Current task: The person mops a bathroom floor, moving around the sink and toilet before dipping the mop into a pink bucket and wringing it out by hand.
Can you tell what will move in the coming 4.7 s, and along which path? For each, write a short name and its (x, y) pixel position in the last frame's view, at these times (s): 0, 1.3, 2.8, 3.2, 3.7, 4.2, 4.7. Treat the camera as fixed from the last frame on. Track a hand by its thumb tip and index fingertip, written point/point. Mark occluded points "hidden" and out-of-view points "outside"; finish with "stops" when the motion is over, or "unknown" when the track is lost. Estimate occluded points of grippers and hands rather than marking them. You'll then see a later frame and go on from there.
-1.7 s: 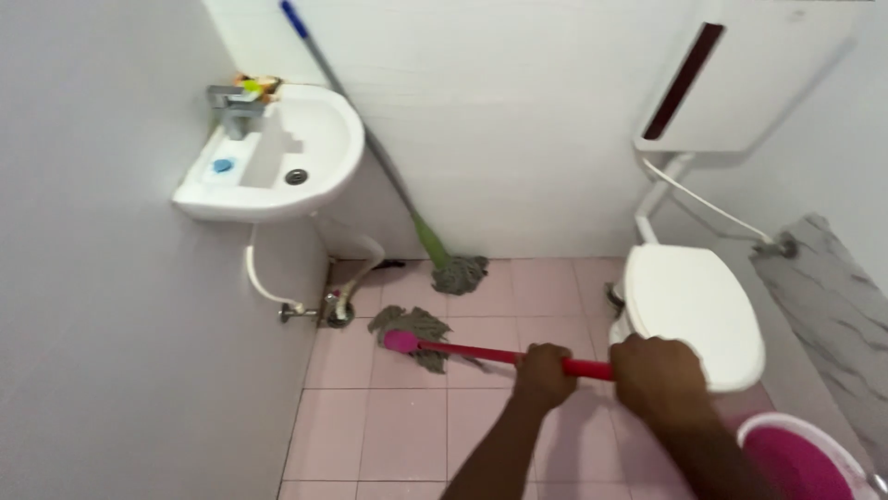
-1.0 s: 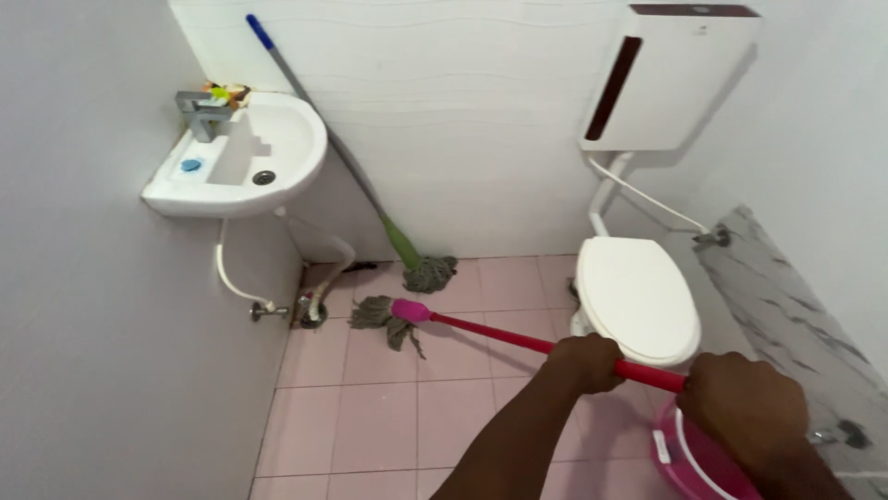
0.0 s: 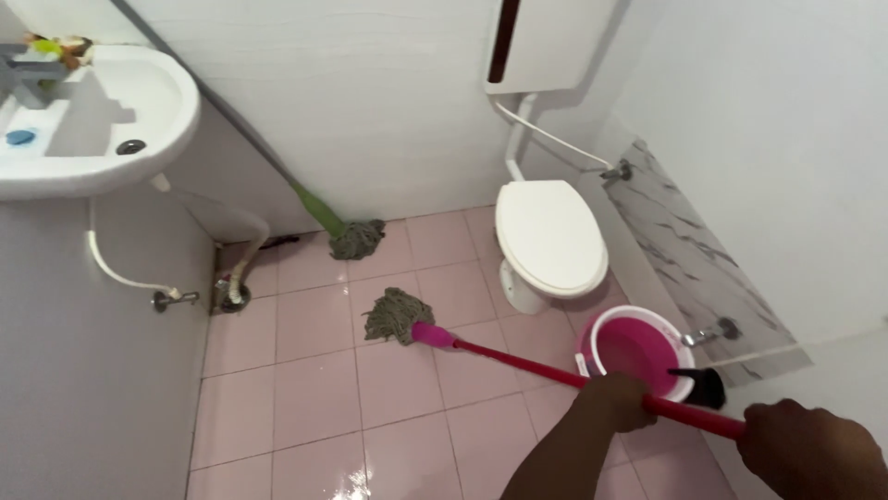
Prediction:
red-handled string mop with pink socket: (541, 369) (365, 271) (477, 331) (436, 312) (428, 321) (417, 329) (495, 274)
left hand: (649, 421)/(642, 417) (458, 293)/(451, 290) (547, 344)/(555, 335) (522, 326)/(520, 308) (530, 299)/(526, 288) (536, 281)/(526, 271) (527, 293)/(520, 287)
right hand: (747, 449)/(769, 452) (477, 310)/(502, 297) (656, 363)/(655, 333) (589, 326)/(595, 317) (626, 255)/(630, 244) (600, 135)/(640, 165) (582, 64)/(620, 156)

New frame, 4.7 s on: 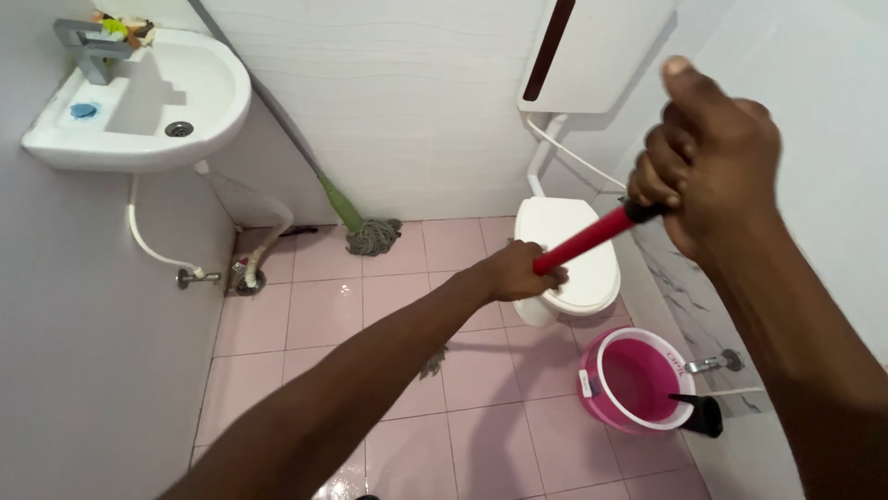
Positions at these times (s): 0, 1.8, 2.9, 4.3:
red-handled string mop with pink socket: (547, 262) (441, 186) (454, 192) (883, 281)
left hand: (564, 290)/(555, 284) (498, 114)/(482, 134) (477, 211)/(462, 227) outside/(843, 299)
right hand: (680, 68)/(702, 153) outside (460, 52)/(488, 90) outside

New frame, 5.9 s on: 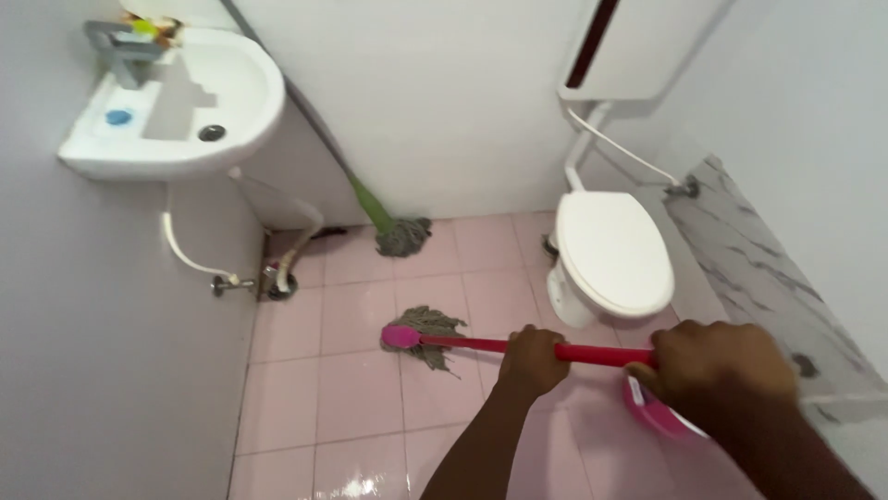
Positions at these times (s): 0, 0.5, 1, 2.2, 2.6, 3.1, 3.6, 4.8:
red-handled string mop with pink socket: (486, 344) (426, 308) (586, 349) (435, 264) (471, 291) (667, 444) outside (586, 341)
left hand: (562, 357)/(562, 365) (493, 317)/(494, 319) (705, 400)/(693, 389) (491, 285)/(483, 281) (553, 305)/(549, 307) outside outside (622, 404)/(621, 400)
right hand: (632, 371)/(665, 356) (549, 343)/(578, 340) (831, 451)/(883, 460) (530, 286)/(541, 285) (625, 327)/(663, 318) outside outside (692, 448)/(721, 459)

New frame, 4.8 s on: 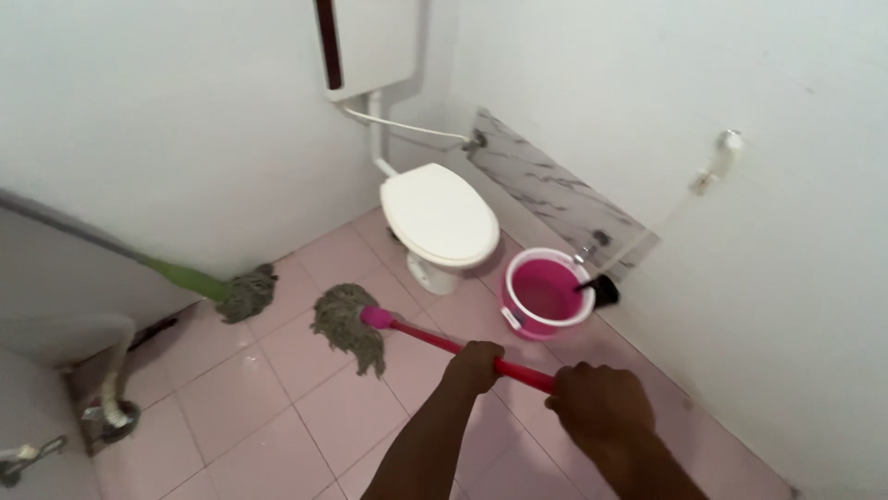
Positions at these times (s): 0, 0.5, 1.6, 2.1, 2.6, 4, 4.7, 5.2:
red-handled string mop with pink socket: (441, 343) (613, 483) (515, 378) (532, 429) outside outside outside outside
left hand: (502, 374)/(500, 371) outside (576, 431)/(566, 424) outside/(578, 472) outside outside outside outside
right hand: (553, 410)/(578, 403) outside (647, 480)/(687, 495) outside outside outside unknown

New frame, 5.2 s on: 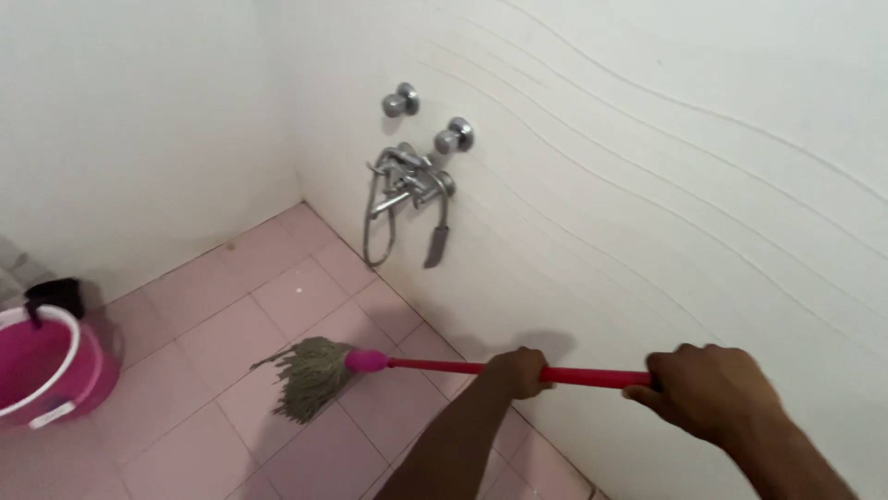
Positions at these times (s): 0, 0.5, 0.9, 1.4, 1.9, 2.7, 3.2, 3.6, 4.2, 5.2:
red-handled string mop with pink socket: (461, 367) (352, 320) (250, 266) (363, 339) (490, 438) (341, 308) (313, 283) (411, 376) (483, 490) (292, 236)
left hand: (552, 388)/(538, 384) (432, 348)/(422, 346) (317, 299)/(315, 294) (448, 369)/(441, 361) (579, 492)/(573, 476) (423, 339)/(415, 334) (395, 321)/(388, 313) (500, 439)/(493, 426) outside (346, 279)/(351, 255)
right hand: (627, 397)/(667, 401) (457, 341)/(487, 341) (331, 286)/(343, 289) (494, 383)/(527, 389) outside (431, 348)/(463, 355) (396, 322)/(427, 328) (544, 482)/outside outside (323, 267)/(342, 274)

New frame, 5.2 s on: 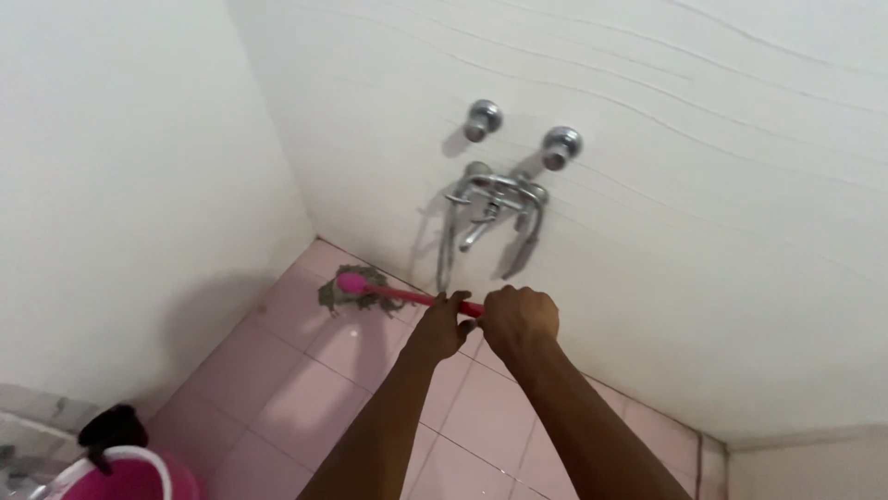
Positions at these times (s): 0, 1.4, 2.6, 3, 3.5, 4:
red-handled string mop with pink socket: (413, 297) (759, 485) (449, 292) (365, 234) (360, 238) (481, 292)
left hand: (474, 324)/(467, 295) outside (526, 312)/(511, 315) (435, 255)/(424, 257) (414, 260)/(410, 258) (539, 316)/(531, 313)
right hand: (486, 328)/(508, 330) outside (536, 308)/(574, 319) (428, 238)/(453, 250) (409, 245)/(430, 250) (565, 315)/(596, 333)

